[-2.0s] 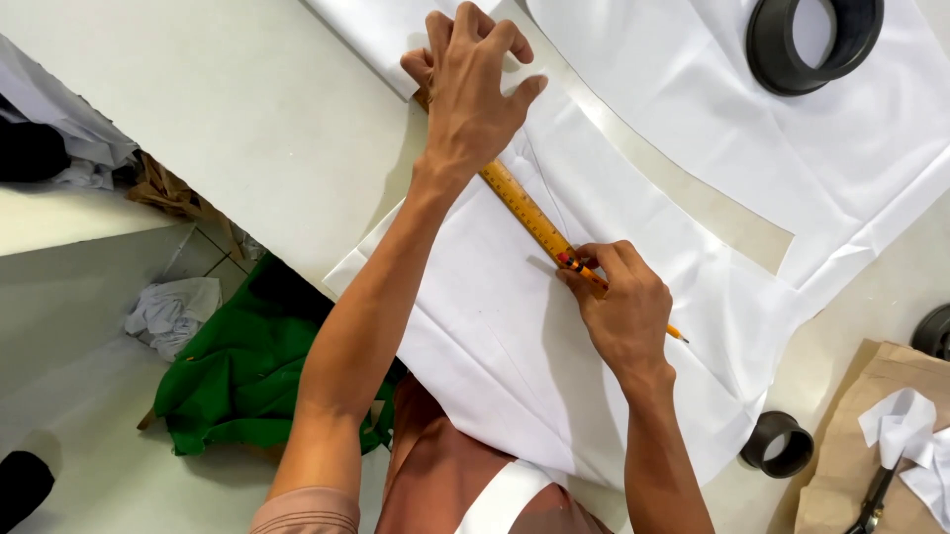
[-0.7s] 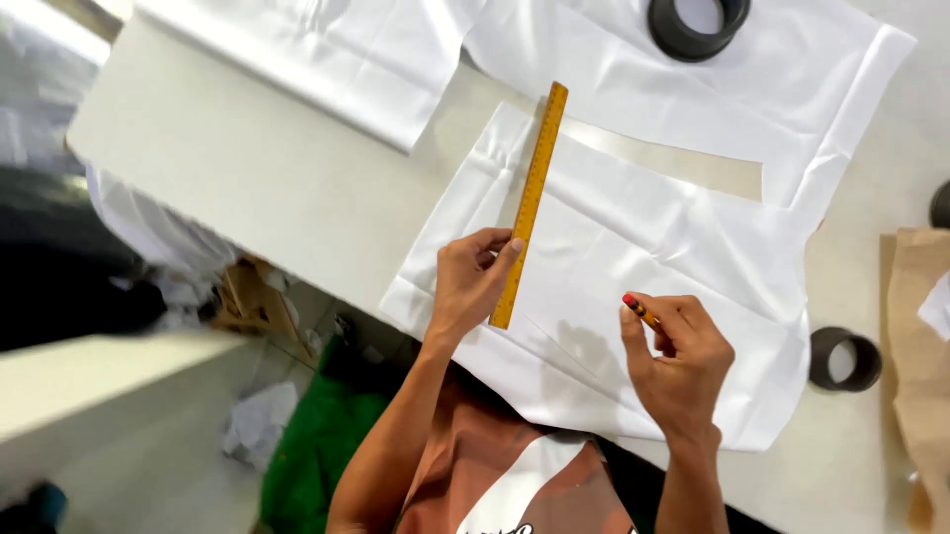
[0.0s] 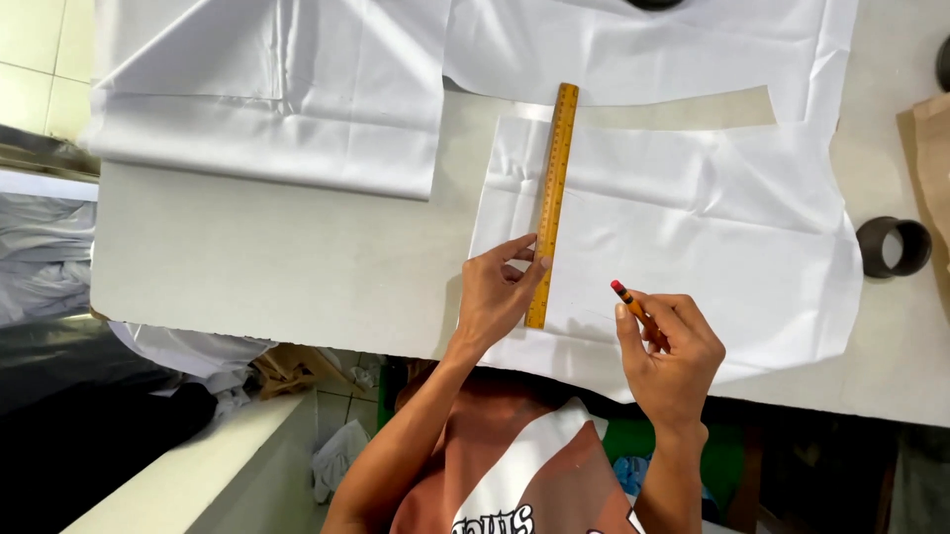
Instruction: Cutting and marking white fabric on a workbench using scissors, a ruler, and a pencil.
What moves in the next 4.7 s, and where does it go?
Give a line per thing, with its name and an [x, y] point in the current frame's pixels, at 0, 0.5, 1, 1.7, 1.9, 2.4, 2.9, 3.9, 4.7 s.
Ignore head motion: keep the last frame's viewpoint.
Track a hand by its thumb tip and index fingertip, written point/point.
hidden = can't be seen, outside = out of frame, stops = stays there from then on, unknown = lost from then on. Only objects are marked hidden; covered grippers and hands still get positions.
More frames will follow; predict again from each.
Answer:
yellow ruler: [552, 206] [558, 207] [567, 203] [563, 204] [562, 202] [604, 192] [521, 224] [523, 205] [525, 199]
orange pencil with red eraser: [643, 316] [648, 320] [653, 320] [661, 325] [664, 326] [648, 330] [643, 310] [649, 225] [645, 216]
left hand: [542, 260]/[531, 240] [539, 265]/[538, 243] [541, 267]/[531, 251] [547, 278]/[530, 265] [545, 268]/[527, 276] [571, 280]/[575, 281] [595, 279]/[589, 278] [533, 227]/[535, 225] [540, 205]/[511, 194]
right hand: [621, 303]/[628, 294] [622, 306]/[628, 294] [627, 306]/[632, 293] [636, 312]/[640, 298] [642, 313]/[640, 304] [613, 317]/[620, 306] [613, 303]/[611, 273] [611, 236]/[610, 212] [614, 226]/[611, 203]

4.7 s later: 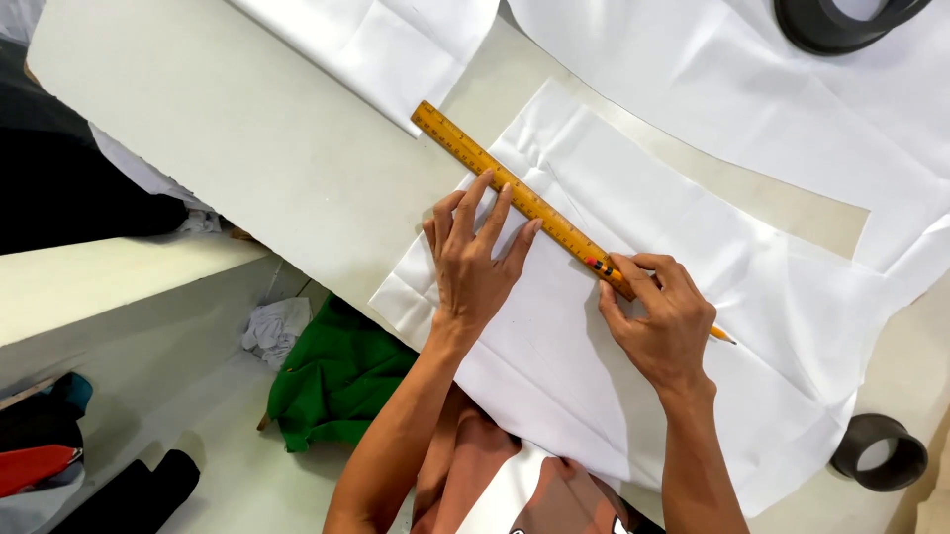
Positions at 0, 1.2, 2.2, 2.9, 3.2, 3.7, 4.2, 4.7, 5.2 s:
orange pencil with red eraser: [641, 291] [865, 174] [728, 105] [681, 121] [683, 124] [683, 121] [663, 94] [637, 75] [568, 70]
right hand: [605, 281]/[616, 256] [945, 169]/[899, 158] [720, 83]/[693, 117] [661, 113]/[638, 131] [657, 124]/[644, 139] [655, 122]/[643, 139] [634, 103]/[622, 128] [607, 85]/[601, 116] [564, 37]/[559, 67]

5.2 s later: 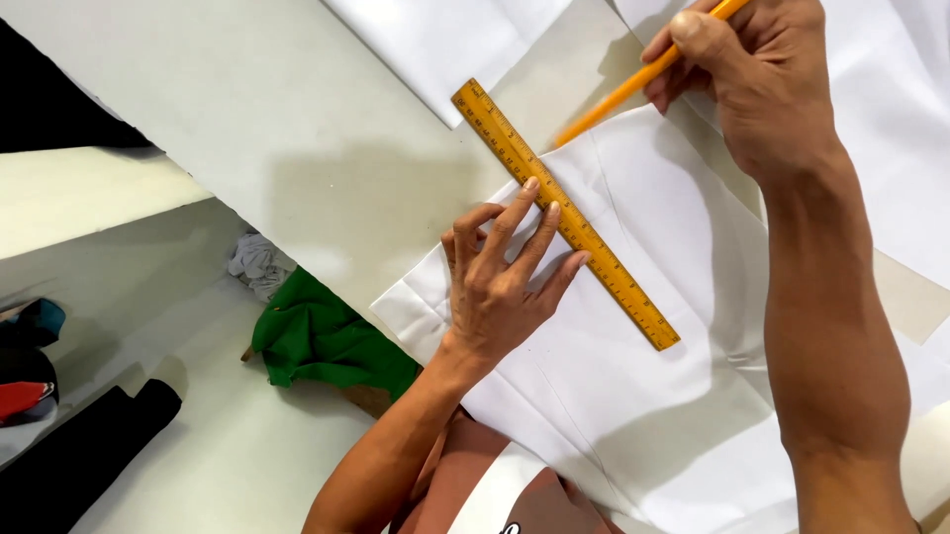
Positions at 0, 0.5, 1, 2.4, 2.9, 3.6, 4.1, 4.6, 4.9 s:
yellow ruler: [566, 214] [561, 211] [562, 213] [562, 215] [560, 219] [560, 246] [587, 343] [530, 263] [529, 294]
orange pencil with red eraser: [662, 64] [902, 114] [875, 117] [713, 51] [929, 301] [661, 342] [614, 465] [522, 436] [465, 447]
left hand: [586, 245]/[558, 211] [587, 245]/[557, 212] [585, 245]/[557, 212] [584, 246]/[556, 213] [583, 247]/[551, 215] [511, 367]/[502, 355] [563, 381]/[551, 389] [462, 337]/[478, 279] [465, 330]/[468, 299]
right hand: [671, 18]/[650, 56] outside [892, 85]/[850, 116] [690, 32]/[661, 70] [890, 253]/[854, 282] [610, 348]/[630, 351] [578, 434]/[589, 423] [516, 411]/[513, 397] [454, 424]/[454, 409]

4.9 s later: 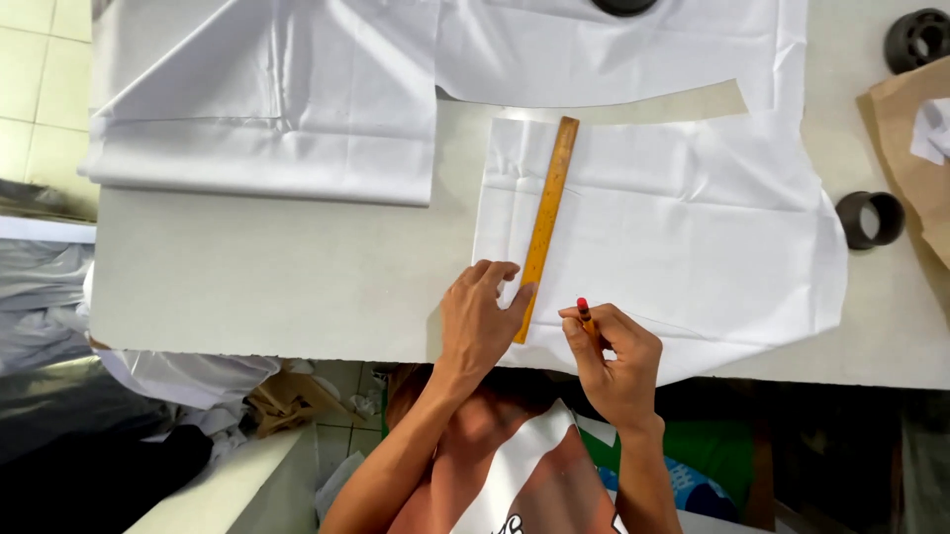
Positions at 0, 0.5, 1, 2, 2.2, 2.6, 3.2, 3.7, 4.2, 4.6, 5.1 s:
yellow ruler: [543, 230] [540, 238] [529, 224] [562, 197] [562, 198] [543, 201] stops
orange pencil with red eraser: [589, 326] [534, 262] [365, 215] [396, 225] stops
left hand: [531, 287]/[517, 271] [525, 293]/[538, 313] [395, 239]/[421, 268] [414, 243]/[428, 269] stops
right hand: [570, 317]/[564, 315] [563, 236]/[570, 253] [518, 257]/[544, 264] [572, 231]/[588, 233] [559, 249]/[581, 258] [533, 260]/[557, 266] [527, 264]/[550, 278] [528, 263]/[553, 271] [547, 227]/[555, 190] [539, 230]/[548, 189] [540, 229]/[547, 186]

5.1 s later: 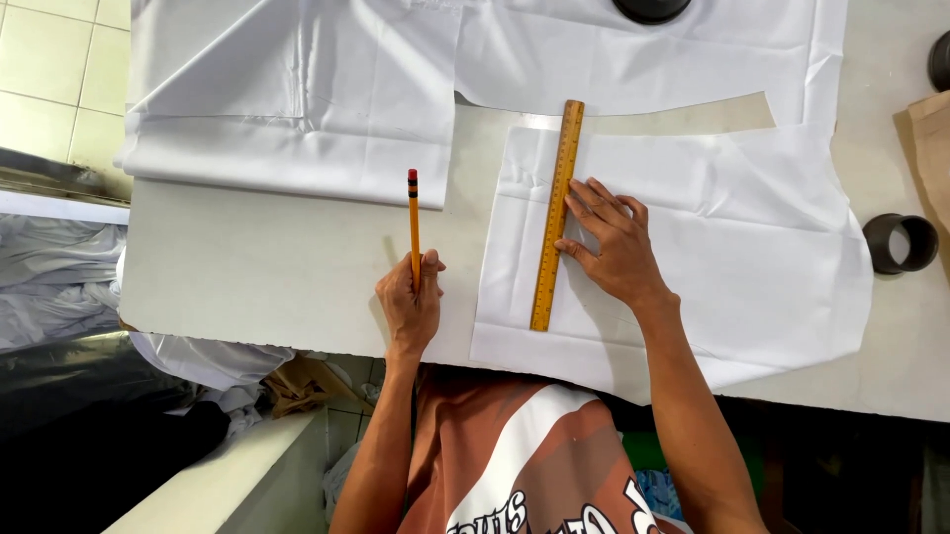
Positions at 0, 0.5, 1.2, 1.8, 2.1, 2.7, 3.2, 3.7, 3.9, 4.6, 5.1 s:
orange pencil with red eraser: [414, 231] [416, 233] [417, 234] [414, 233] [410, 231] [393, 226] [416, 207] [437, 202] [445, 201] [475, 189] [476, 193]
left hand: [430, 256]/[442, 276] [431, 256]/[442, 277] [432, 255]/[442, 277] [429, 256]/[441, 279] [427, 257]/[441, 279] [413, 256]/[437, 278] [464, 198]/[460, 197] [469, 191]/[477, 192] [483, 199]/[492, 197] [511, 193]/[516, 181] [517, 197]/[518, 187]

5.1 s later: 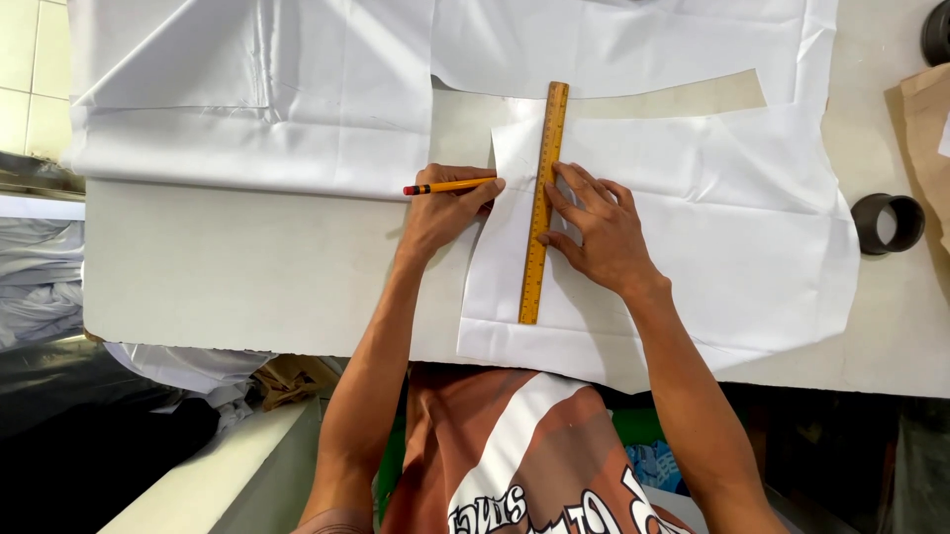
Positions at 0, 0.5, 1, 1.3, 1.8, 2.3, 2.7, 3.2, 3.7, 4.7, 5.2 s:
yellow ruler: [543, 203] [543, 202] [544, 204] [544, 203] [542, 203] [545, 204] [547, 206] [536, 210] [526, 201] [478, 142] [478, 142]
orange pencil with red eraser: [457, 184] [454, 206] [451, 194] [460, 183] [453, 201] [405, 227] [345, 280] [373, 185] [409, 152] stops
cut white fabric piece: [662, 243] [662, 243] [662, 243] [662, 243] [662, 243] [662, 243] [662, 243] [662, 243] [662, 243] [624, 254] [659, 291]
left hand: [501, 187]/[502, 176] [496, 210]/[499, 198] [490, 195]/[490, 186] [500, 180]/[498, 175] [495, 205]/[498, 202] [441, 215]/[447, 215] [367, 250]/[381, 240] [360, 183]/[383, 145] [367, 174]/[389, 147] [478, 368]/[521, 343] [564, 416]/[611, 404]
right hand: [539, 234]/[545, 188] [536, 235]/[544, 187] [538, 236]/[545, 188] [538, 235]/[543, 188] [537, 234]/[544, 186] [539, 234]/[545, 188] [534, 251]/[563, 262] [527, 261]/[553, 270] [519, 243]/[537, 241] [716, 363]/[694, 391] [725, 386]/[696, 376]

